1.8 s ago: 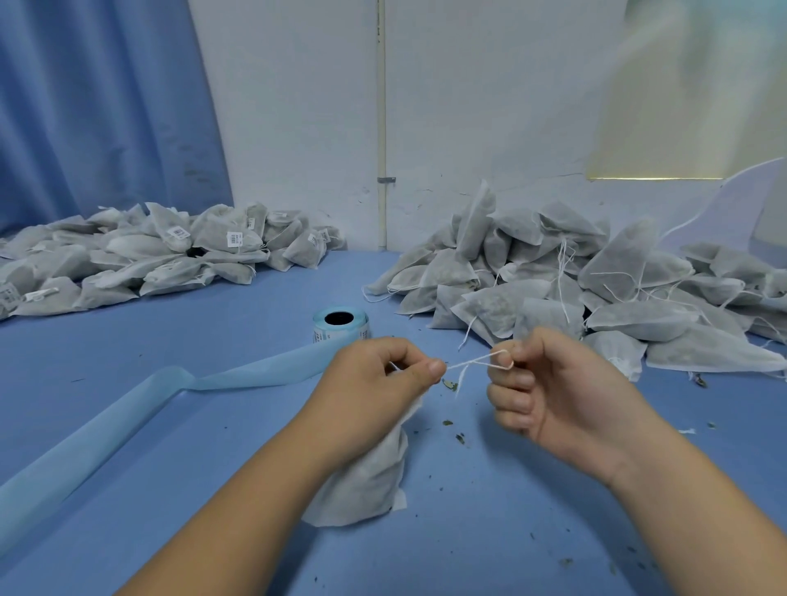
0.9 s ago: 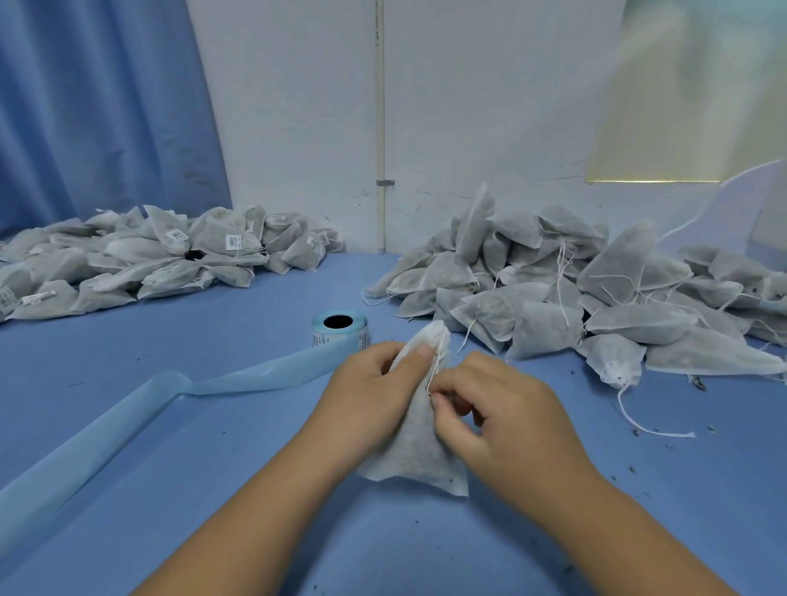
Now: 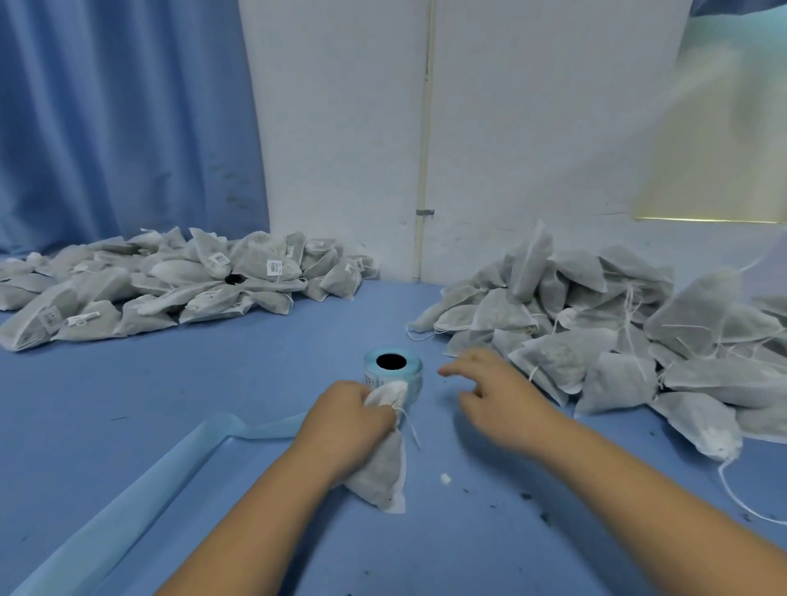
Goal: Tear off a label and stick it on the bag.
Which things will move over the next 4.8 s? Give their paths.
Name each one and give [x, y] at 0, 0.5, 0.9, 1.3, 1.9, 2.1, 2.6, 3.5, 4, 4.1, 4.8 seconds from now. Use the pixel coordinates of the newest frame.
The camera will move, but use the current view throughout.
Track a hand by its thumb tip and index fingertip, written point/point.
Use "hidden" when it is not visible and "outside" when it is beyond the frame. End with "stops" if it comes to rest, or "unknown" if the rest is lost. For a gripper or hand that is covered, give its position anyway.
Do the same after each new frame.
white filled drawstring bag: [381, 455] [357, 451] [327, 467] [329, 485] [327, 487] [330, 480] [328, 463] [327, 462] [324, 467] [324, 468] [324, 482]
left hand: [388, 409]/[370, 420] [363, 396]/[339, 415] [336, 418]/[315, 423] [344, 428]/[318, 434] [345, 423]/[325, 436] [342, 422]/[323, 428] [338, 412]/[315, 422] [339, 416]/[325, 425] [339, 416]/[311, 425] [339, 416]/[314, 424] [346, 418]/[326, 428]
right hand: [466, 391]/[433, 368] [406, 385]/[396, 381] [411, 393]/[395, 371] [391, 395]/[412, 412] [386, 404]/[393, 413] [383, 412]/[403, 418] [377, 415]/[410, 423] [388, 409]/[408, 411] [391, 399]/[393, 381] [390, 405]/[381, 378] [399, 404]/[391, 410]

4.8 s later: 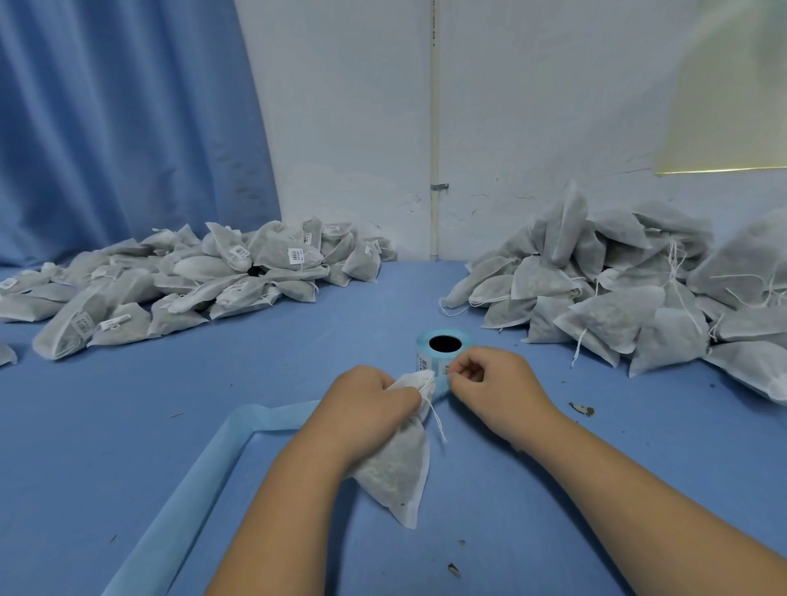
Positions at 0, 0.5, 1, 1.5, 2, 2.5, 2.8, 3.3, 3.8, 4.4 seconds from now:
white filled drawstring bag: [397, 458] [393, 458] [433, 420] [494, 497] [497, 492] [493, 487] [477, 468] [513, 453] [425, 381] [260, 228]
white barcode label: [453, 374] [460, 379] [515, 366] [527, 407] [522, 406] [517, 427] [494, 421] [530, 398] [402, 336] hidden
left hand: [409, 394]/[393, 406] [407, 397]/[391, 403] [442, 366]/[434, 382] [557, 434]/[558, 443] [538, 453]/[555, 443] [522, 429]/[564, 429] [504, 415]/[514, 414] [526, 373]/[538, 389] [386, 315]/[406, 326] [263, 331]/[289, 318]
right hand: [454, 378]/[449, 383] [469, 379]/[465, 353] [534, 375]/[528, 350] [565, 404]/[547, 402] [565, 407]/[548, 402] [558, 430]/[528, 433] [558, 441]/[499, 427] [545, 399]/[537, 427] [398, 381]/[413, 401] [323, 245]/[320, 245]

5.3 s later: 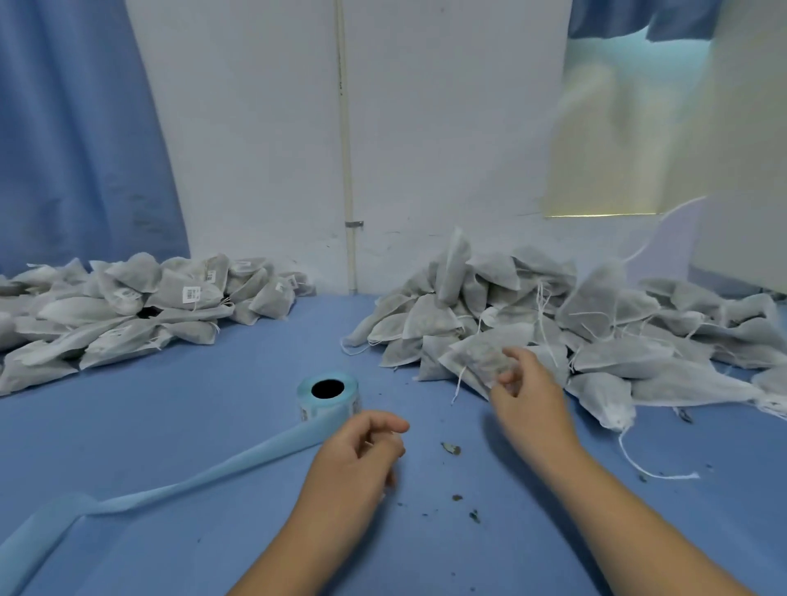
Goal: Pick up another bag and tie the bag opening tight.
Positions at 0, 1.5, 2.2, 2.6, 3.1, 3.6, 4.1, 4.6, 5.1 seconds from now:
white filled drawstring bag: [486, 353] [383, 468] [456, 506] [413, 512] [421, 540] [412, 576] [414, 575] [403, 575] [392, 568]
left hand: [393, 441]/[412, 427] [397, 379]/[411, 407] [469, 496]/[512, 488] [475, 417]/[479, 406] [488, 462]/[495, 486] [456, 441]/[451, 456] [471, 454]/[468, 482] [481, 461]/[479, 477] [470, 437]/[467, 463]
right hand: [497, 385]/[499, 348] [409, 408]/[390, 415] [474, 420]/[475, 431] [455, 435]/[464, 460] [479, 439]/[485, 459] [465, 439]/[469, 454] [468, 457]/[481, 472] [489, 475]/[485, 484] [464, 447]/[468, 432]

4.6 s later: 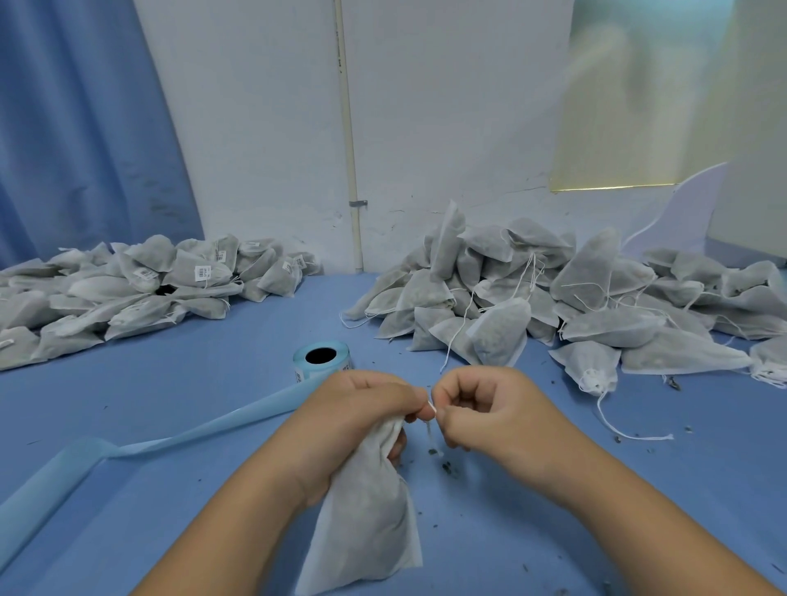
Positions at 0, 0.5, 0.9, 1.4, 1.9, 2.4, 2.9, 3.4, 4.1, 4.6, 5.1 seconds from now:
white filled drawstring bag: [366, 510] [360, 507] [360, 524] [360, 509] [375, 519] [377, 516] [363, 517] [339, 502] [399, 487] [400, 462] [297, 443]
left hand: [429, 407]/[429, 423] [427, 390]/[423, 412] [429, 393]/[422, 418] [419, 383]/[419, 407] [428, 383]/[422, 418] [427, 378]/[428, 409] [426, 387]/[420, 414] [409, 381]/[403, 405] [440, 430]/[409, 446] [421, 387]/[415, 423] [305, 388]/[282, 403]
right hand: [439, 421]/[433, 427] [422, 398]/[427, 386] [435, 410]/[416, 414] [426, 403]/[423, 417] [426, 398]/[430, 407] [422, 399]/[418, 414] [441, 384]/[449, 394] [460, 380]/[471, 389] [480, 346]/[484, 365] [414, 425]/[411, 434] [426, 396]/[406, 382]

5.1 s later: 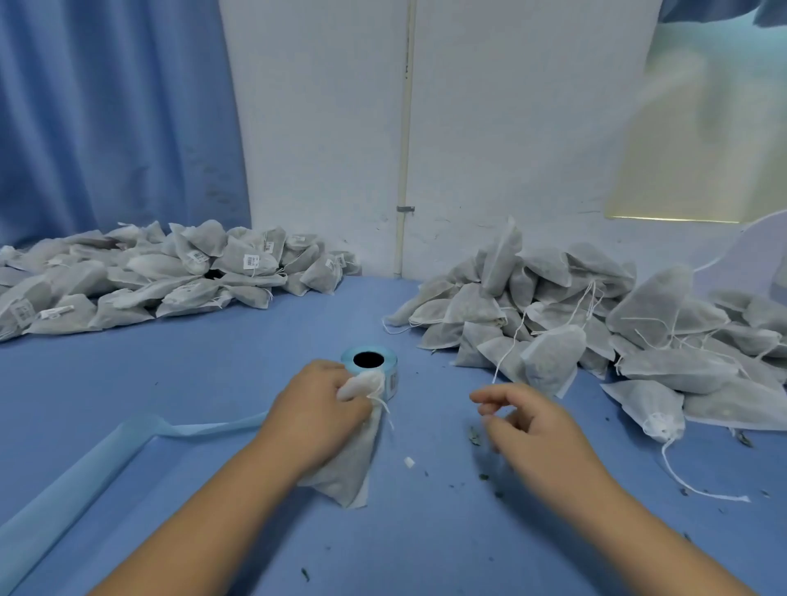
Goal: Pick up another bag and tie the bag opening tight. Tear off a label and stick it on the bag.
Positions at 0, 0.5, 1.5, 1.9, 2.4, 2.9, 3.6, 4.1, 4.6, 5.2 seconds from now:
white filled drawstring bag: [348, 449] [333, 460] [285, 485] [287, 486] [287, 486] [301, 448] [372, 543] [366, 548] [379, 512] [420, 484]
blue label roll with trailing backing strip: [370, 369] [365, 369] [385, 375] stops
white barcode label: hidden hidden [364, 407] [366, 404] [369, 399] [397, 410] [408, 453] [399, 466] [395, 457] [425, 446]
left hand: [359, 393]/[337, 406] [330, 397]/[316, 410] [300, 424]/[276, 422] [300, 425]/[271, 424] [298, 425]/[262, 425] [306, 392]/[285, 406] [409, 497]/[407, 503] [387, 494]/[423, 489] [401, 462]/[412, 464] [430, 425]/[426, 420]
right hand: [484, 418]/[467, 402] [388, 377]/[361, 364] [417, 377]/[389, 373] [351, 408]/[343, 404] [364, 409]/[349, 395] [407, 411]/[405, 380] [432, 468]/[406, 428] [424, 490]/[386, 446] [424, 497]/[385, 440] [417, 436]/[406, 445]

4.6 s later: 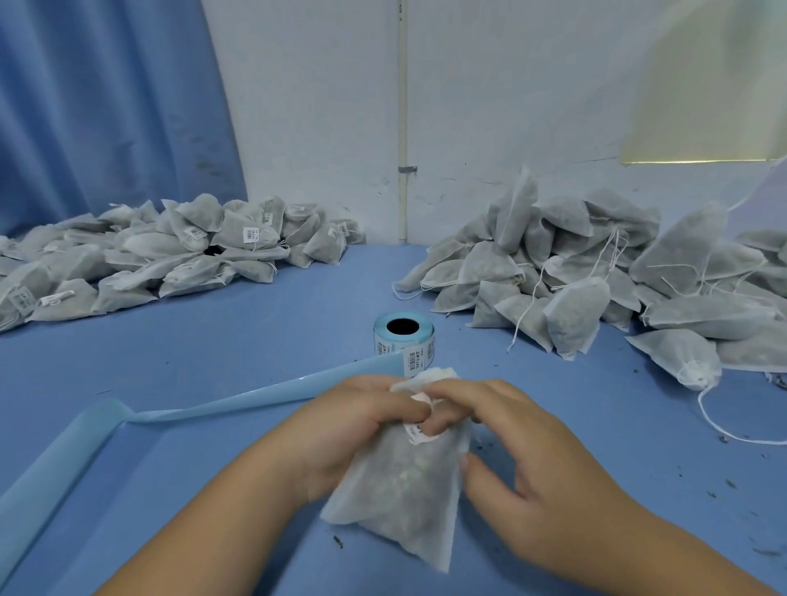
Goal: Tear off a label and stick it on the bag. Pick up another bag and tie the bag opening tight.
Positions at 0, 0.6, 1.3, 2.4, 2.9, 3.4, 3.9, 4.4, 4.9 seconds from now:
white filled drawstring bag: [408, 477] [452, 446] [326, 340] [231, 197] stops
white filled drawstring bag: [575, 315] [575, 315] [575, 315] [575, 315] [586, 298] [532, 344] [442, 436] [435, 476] [427, 480]
white barcode label: [421, 420] [451, 408] [289, 298] hidden hidden hidden hidden hidden hidden
left hand: [429, 425]/[442, 426] [459, 385]/[452, 381] [233, 292]/[313, 286] [495, 378]/[508, 378] [517, 385]/[534, 382] [486, 335]/[492, 342] [503, 400]/[513, 394] [500, 438]/[525, 444] [554, 353]/[554, 381]
right hand: [458, 459]/[414, 402] [446, 397]/[433, 408] [270, 321]/[290, 331] [530, 379]/[508, 366] [542, 316]/[562, 267] [528, 374]/[536, 367] [516, 349]/[511, 296] [521, 363]/[524, 389] [508, 358]/[521, 402]

